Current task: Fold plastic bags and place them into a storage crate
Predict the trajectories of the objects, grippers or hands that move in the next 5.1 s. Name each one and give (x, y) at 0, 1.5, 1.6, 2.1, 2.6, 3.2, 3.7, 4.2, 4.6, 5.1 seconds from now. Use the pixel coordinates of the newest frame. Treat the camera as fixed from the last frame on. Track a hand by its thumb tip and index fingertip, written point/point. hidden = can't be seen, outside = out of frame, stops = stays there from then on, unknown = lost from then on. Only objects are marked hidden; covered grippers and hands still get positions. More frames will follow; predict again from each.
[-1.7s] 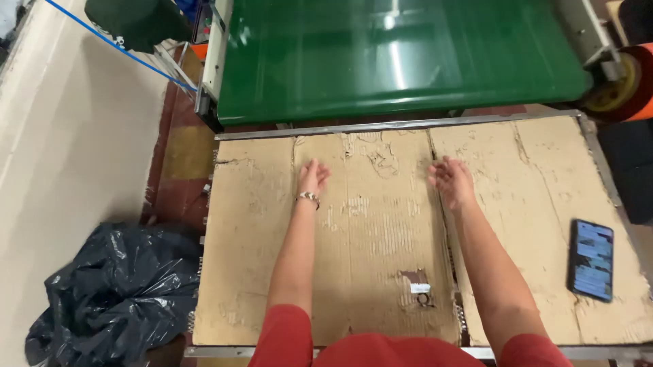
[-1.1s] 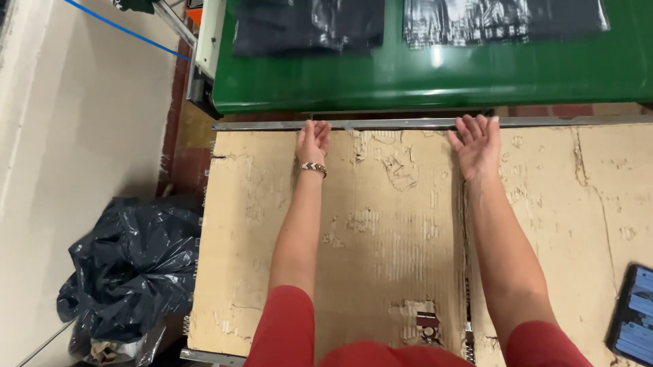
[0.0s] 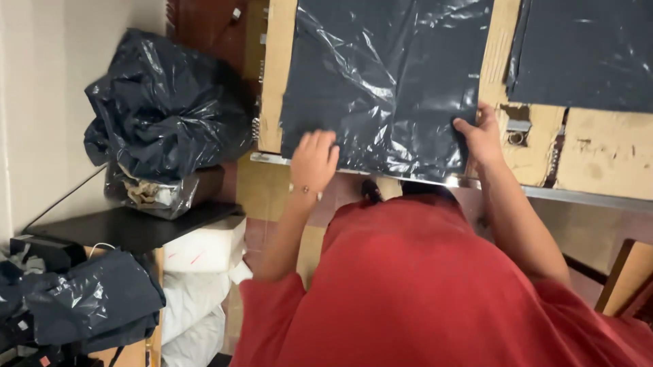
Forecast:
black plastic bag: (383, 82) (446, 157) (450, 117) outside (419, 2) (414, 43) (419, 44) (415, 64) (414, 114) (425, 91)
left hand: (336, 145)/(335, 138) (263, 317)/(289, 284) (281, 228)/(287, 238) (314, 0)/outside outside (304, 11)/(317, 14) (413, 36)/(403, 4) (362, 140)/(350, 104) (388, 114)/(392, 117) (352, 84)/(345, 86)
right hand: (454, 120)/(470, 101) (599, 241)/(567, 210) (608, 223)/(578, 187) outside outside (490, 66)/(492, 66) (413, 69)/(418, 12) (417, 81)/(430, 41) (402, 181)/(390, 173) (489, 125)/(468, 125)

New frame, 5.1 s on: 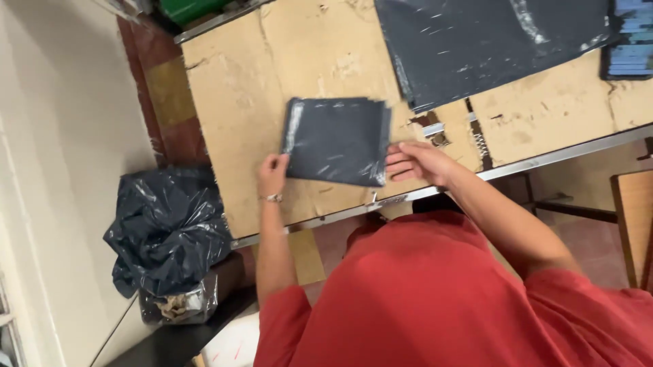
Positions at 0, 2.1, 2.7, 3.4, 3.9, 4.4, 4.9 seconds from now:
black plastic bag: (337, 141) (288, 156) stops
black plastic bag: (495, 43) (496, 45) (430, 47) (448, 34) (461, 84) (465, 83) (487, 99)
left hand: (287, 156)/(283, 159) (337, 34)/(335, 18) (351, 44)/(341, 48) (464, 51)/(457, 33) (338, 57)/(360, 59) (384, 86)/(368, 75) (493, 154)/(485, 156)
right hand: (399, 145)/(387, 150) outside outside outside (569, 43)/(566, 51) (558, 93)/(538, 80) (471, 173)/(461, 152)

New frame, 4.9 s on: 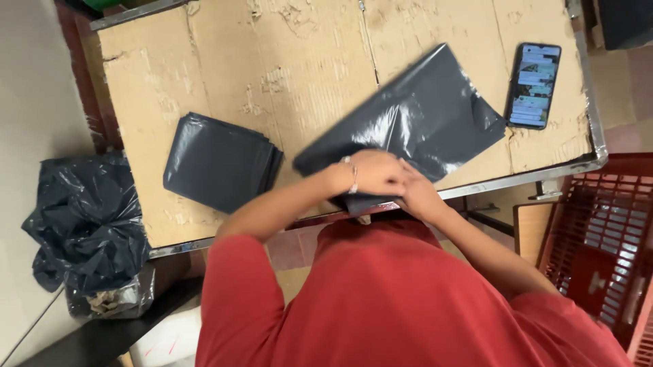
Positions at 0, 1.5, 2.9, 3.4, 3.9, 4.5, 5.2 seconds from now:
black plastic bag: (220, 163) (220, 163) hidden (476, 285) hidden hidden hidden
black plastic bag: (408, 127) (306, 152) (222, 181) (531, 261) outside outside outside
left hand: (404, 185)/(399, 184) (239, 162)/(215, 139) (218, 164)/(208, 147) (548, 254)/(561, 184) outside outside (418, 275)/(417, 264)
right hand: (386, 198)/(380, 176) (347, 169)/(346, 153) (232, 206)/(244, 153) (534, 269)/(548, 258) outside outside outside

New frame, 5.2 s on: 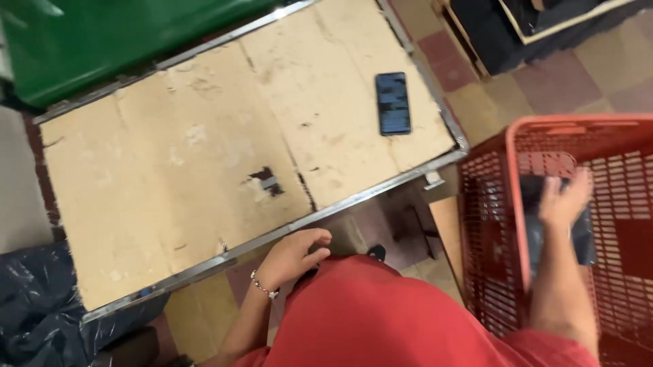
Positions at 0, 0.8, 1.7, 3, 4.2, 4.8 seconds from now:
black plastic bag: hidden hidden outside (73, 179) (133, 167) (144, 196)
left hand: (327, 251)/(329, 244) (174, 237)/(178, 223) (104, 76)/(118, 80) (12, 193)/(21, 201) (172, 179)/(147, 163) (63, 208)/(111, 190)
right hand: (553, 177)/(583, 166) (246, 143)/(246, 140) (247, 16)/(249, 22) (208, 190)/(208, 180) (161, 101)/(145, 71) (175, 152)/(174, 154)

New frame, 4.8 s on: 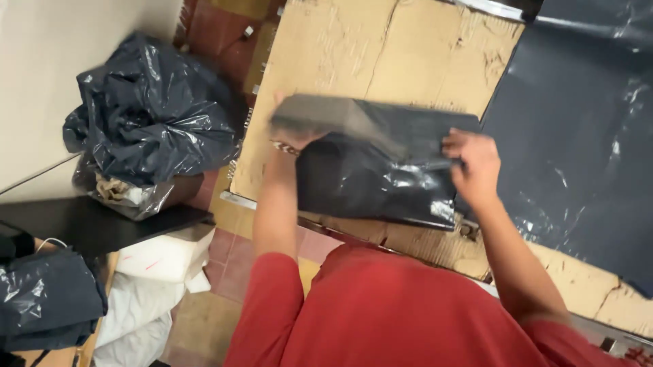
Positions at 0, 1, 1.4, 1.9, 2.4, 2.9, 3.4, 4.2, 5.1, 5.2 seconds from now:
black plastic bag: (375, 161) (369, 178) (376, 197) (396, 185) (334, 167) stops
black plastic bag: (576, 143) (576, 143) (576, 143) (576, 143) (573, 187) (585, 165) (586, 172) (562, 206) (503, 167) (502, 166)
left hand: (282, 95)/(325, 104) (328, 214)/(322, 178) (359, 243)/(353, 234) (344, 163)/(342, 156) (443, 188)/(472, 166) (464, 189)/(504, 173) (507, 210)/(538, 220) (513, 112)/(515, 111) (550, 135)/(546, 115) (544, 147)/(542, 145)
right hand: (445, 150)/(445, 155) (407, 175)/(428, 146) (355, 260)/(351, 243) (439, 233)/(427, 229) (509, 240)/(519, 229) (510, 202)/(517, 203) (469, 238)/(471, 240) outside (623, 113)/outside (633, 113)/(644, 100)

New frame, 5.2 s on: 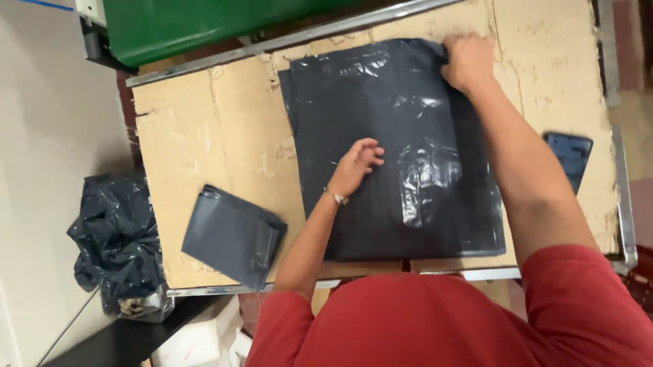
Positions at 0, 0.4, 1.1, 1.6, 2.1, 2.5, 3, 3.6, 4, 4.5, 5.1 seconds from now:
black plastic bag: (393, 153) (394, 210) (396, 213) (454, 219) (458, 214) (405, 269) (227, 226) (217, 242) (226, 271) outside outside
left hand: (365, 148)/(373, 141) (291, 165)/(321, 169) (352, 267)/(349, 263) (405, 169)/(403, 183) (415, 187)/(405, 173) (314, 286)/(305, 279) (187, 216)/(178, 222) (212, 218)/(177, 208) (222, 234)/(211, 225) outside outside
right hand: (449, 67)/(451, 50) (466, 234)/(457, 234) (375, 273)/(366, 247) (456, 271)/(449, 268) (465, 258)/(459, 255) (408, 257)/(416, 239) (254, 243)/(257, 236) (238, 297)/(215, 274) (245, 297)/(250, 250) outside outside

